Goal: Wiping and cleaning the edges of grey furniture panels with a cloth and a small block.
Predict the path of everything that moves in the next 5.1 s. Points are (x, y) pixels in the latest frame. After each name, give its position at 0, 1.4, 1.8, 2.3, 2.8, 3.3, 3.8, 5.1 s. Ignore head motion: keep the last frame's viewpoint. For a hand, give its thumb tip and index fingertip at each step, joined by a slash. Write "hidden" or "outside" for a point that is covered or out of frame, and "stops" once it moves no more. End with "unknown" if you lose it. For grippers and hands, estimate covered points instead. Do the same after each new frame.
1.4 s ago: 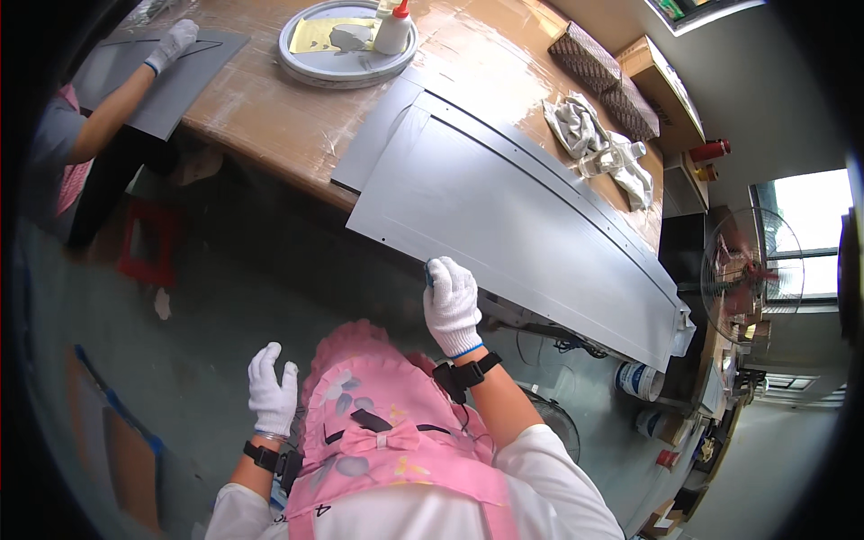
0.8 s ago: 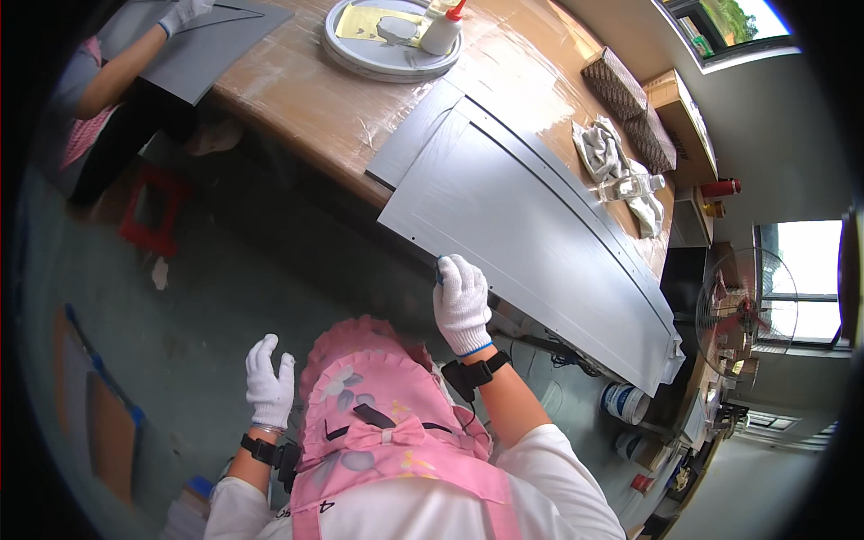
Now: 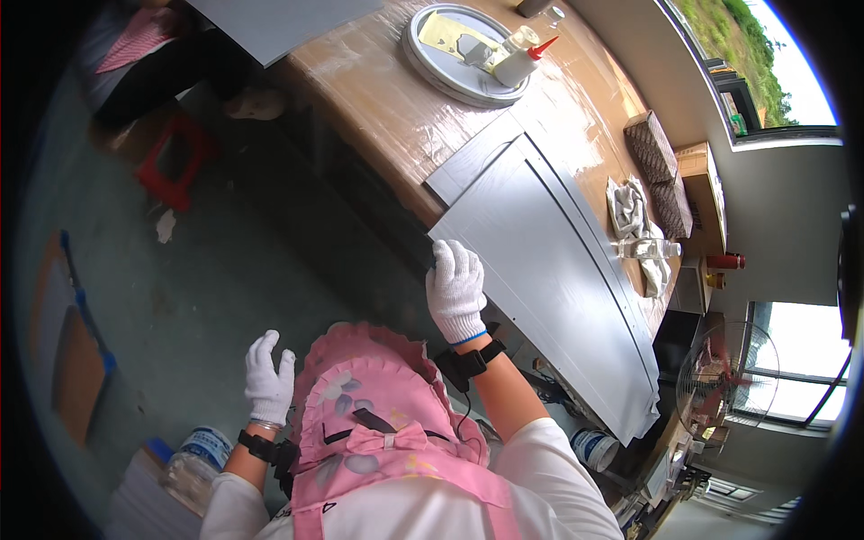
blue sanding block: (435, 259) (480, 300) (498, 315) (468, 298) (499, 321) hidden hidden (562, 272)
left hand: (287, 356)/(272, 334) (298, 342)/(287, 317) (322, 333)/(315, 307) (300, 343)/(290, 318) (289, 345)/(278, 321) (279, 348)/(267, 325) (319, 335)/(312, 310) (392, 241)/(386, 215)
right hand: (438, 272)/(438, 244) (478, 308)/(496, 290) (493, 326)/(513, 308) (470, 305)/(482, 284) (497, 334)/(509, 316) (409, 255)/(419, 231) (512, 351)/(522, 336) (574, 275)/(562, 260)

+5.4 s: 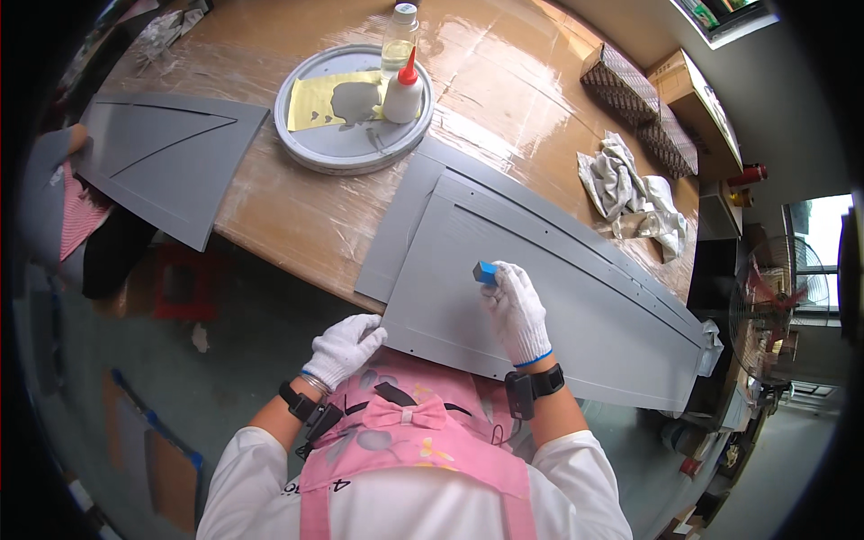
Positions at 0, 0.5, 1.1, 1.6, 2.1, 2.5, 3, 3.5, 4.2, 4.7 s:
blue sanding block: (486, 273) (479, 223) (478, 220) (476, 212) (468, 209) (463, 204) (462, 208) (458, 208) (443, 254) (441, 256)
right hand: (501, 271)/(495, 262) (482, 226)/(485, 211) (488, 224)/(485, 208) (479, 218)/(483, 194) (473, 216)/(475, 191) (466, 213)/(468, 188) (468, 219)/(469, 194) (462, 218)/(465, 194) (452, 257)/(449, 233) (446, 269)/(445, 244)

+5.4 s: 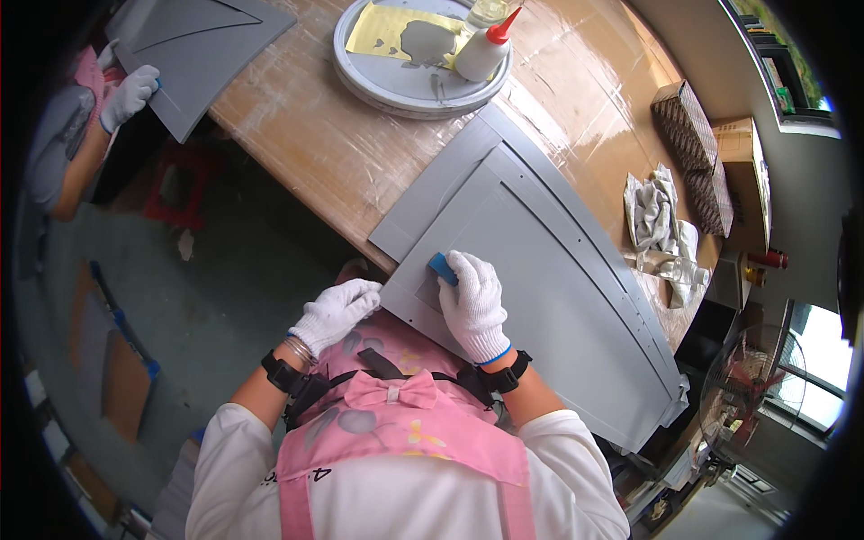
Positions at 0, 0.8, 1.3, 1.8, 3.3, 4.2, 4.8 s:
blue sanding block: (444, 269) (452, 250) (562, 241) (521, 204) (563, 259) (615, 318) (570, 269)
left hand: (375, 297)/(377, 289) (373, 295)/(377, 291) (383, 289)/(379, 278) (386, 289)/(381, 281) (374, 283)/(369, 275) (364, 274)/(360, 270) (373, 280)/(364, 270)
right hand: (445, 285)/(450, 259) (456, 266)/(462, 237) (563, 253)/(574, 228) (523, 214)/(531, 188) (568, 271)/(579, 252) (615, 328)/(625, 315) (570, 278)/(582, 262)

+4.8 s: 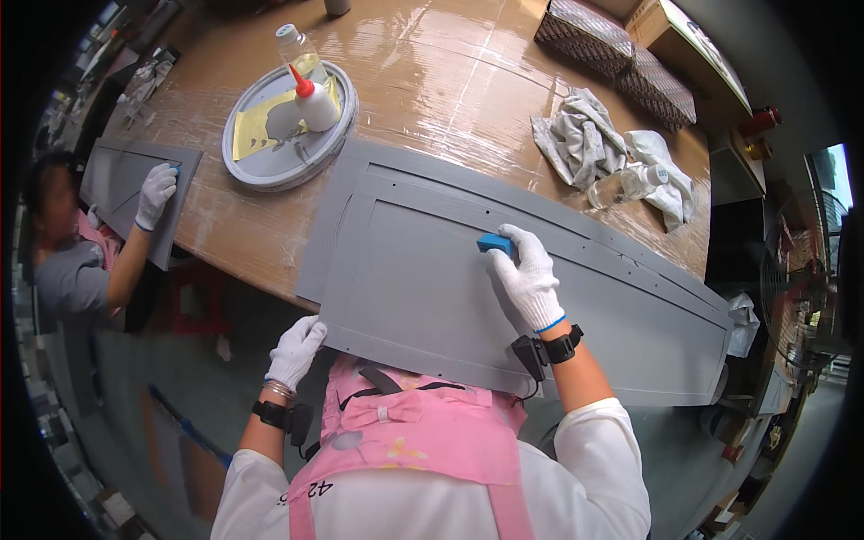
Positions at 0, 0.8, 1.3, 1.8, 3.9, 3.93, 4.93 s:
blue sanding block: (494, 244) (391, 299) (364, 322) (375, 323) (445, 353) (439, 351) (458, 354)
left hand: (322, 324)/(322, 319) (333, 336)/(340, 328) (332, 337)/(343, 330) (330, 340)/(342, 332) (323, 336)/(333, 338) stops
right hand: (498, 253)/(505, 231) (387, 296)/(390, 288) (365, 332)/(362, 308) (373, 333)/(373, 311) (449, 363)/(443, 340) (442, 362)/(436, 338) (468, 365)/(467, 344)

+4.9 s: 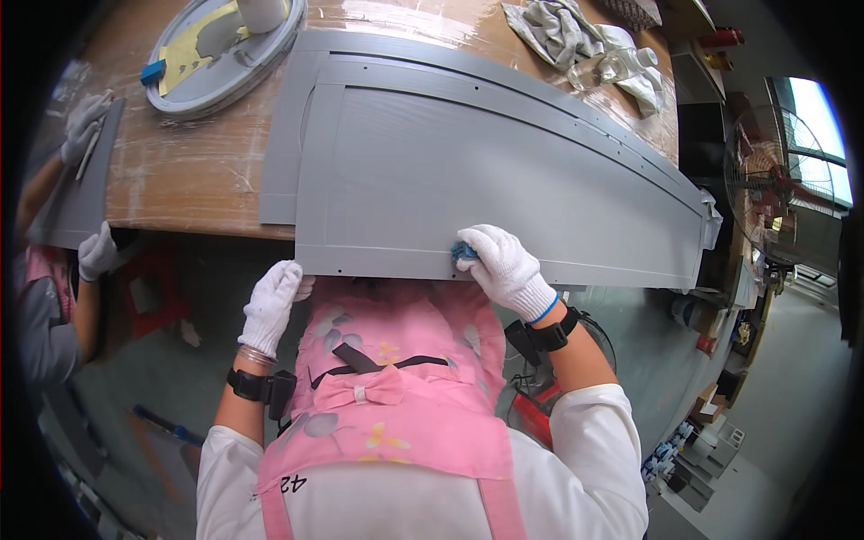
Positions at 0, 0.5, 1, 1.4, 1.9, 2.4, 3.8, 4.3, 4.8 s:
blue sanding block: (464, 251) (478, 256) (496, 259) (496, 260) (539, 261) (541, 240) (417, 117) (435, 126) (302, 214)
left hand: (294, 266)/(305, 270) (287, 268)/(298, 269) (276, 274)/(280, 270) (278, 274)/(284, 270) (272, 272)/(279, 270) (272, 276)/(251, 264) (397, 131)/(385, 116) (422, 145)/(408, 122) (324, 210)/(308, 212)
right hand: (478, 262)/(474, 238) (494, 265)/(486, 241) (511, 269)/(504, 247) (504, 271)/(499, 246) (543, 271)/(539, 248) (551, 232)/(530, 225) (93, 357)/(81, 344) (203, 380)/(185, 368) (624, 111)/(620, 115)

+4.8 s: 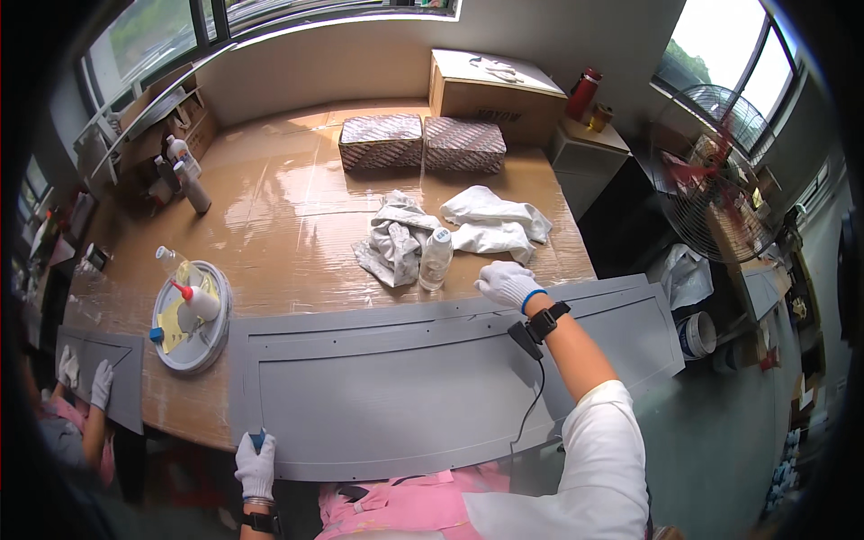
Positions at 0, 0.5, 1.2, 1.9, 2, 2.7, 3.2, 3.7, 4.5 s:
blue sanding block: (258, 440) (263, 475) (267, 489) (273, 489) (274, 490) (258, 505) outside (241, 505) (243, 450)
crumpled grey-stained rag: (396, 239) (396, 239) (395, 235) (413, 199) stops
thin metal scraper blade: hidden hidden hidden (385, 246) (385, 246) hidden hidden (372, 276) (411, 456)
left hand: (270, 438)/(263, 439) (272, 470)/(264, 466) (280, 481)/(271, 480) (283, 487)/(275, 485) (284, 485)/(276, 484) (267, 504)/(259, 502) (271, 539)/(264, 538) (251, 499)/(243, 494) (256, 446)/(242, 438)
right hand: (474, 287)/(482, 288) (498, 209)/(503, 199) (432, 203)/(433, 201) (477, 199)/(486, 192) (492, 207)/(497, 199) (393, 256)/(402, 254) (407, 245)/(413, 245) (376, 290)/(384, 292) (440, 455)/(413, 447)

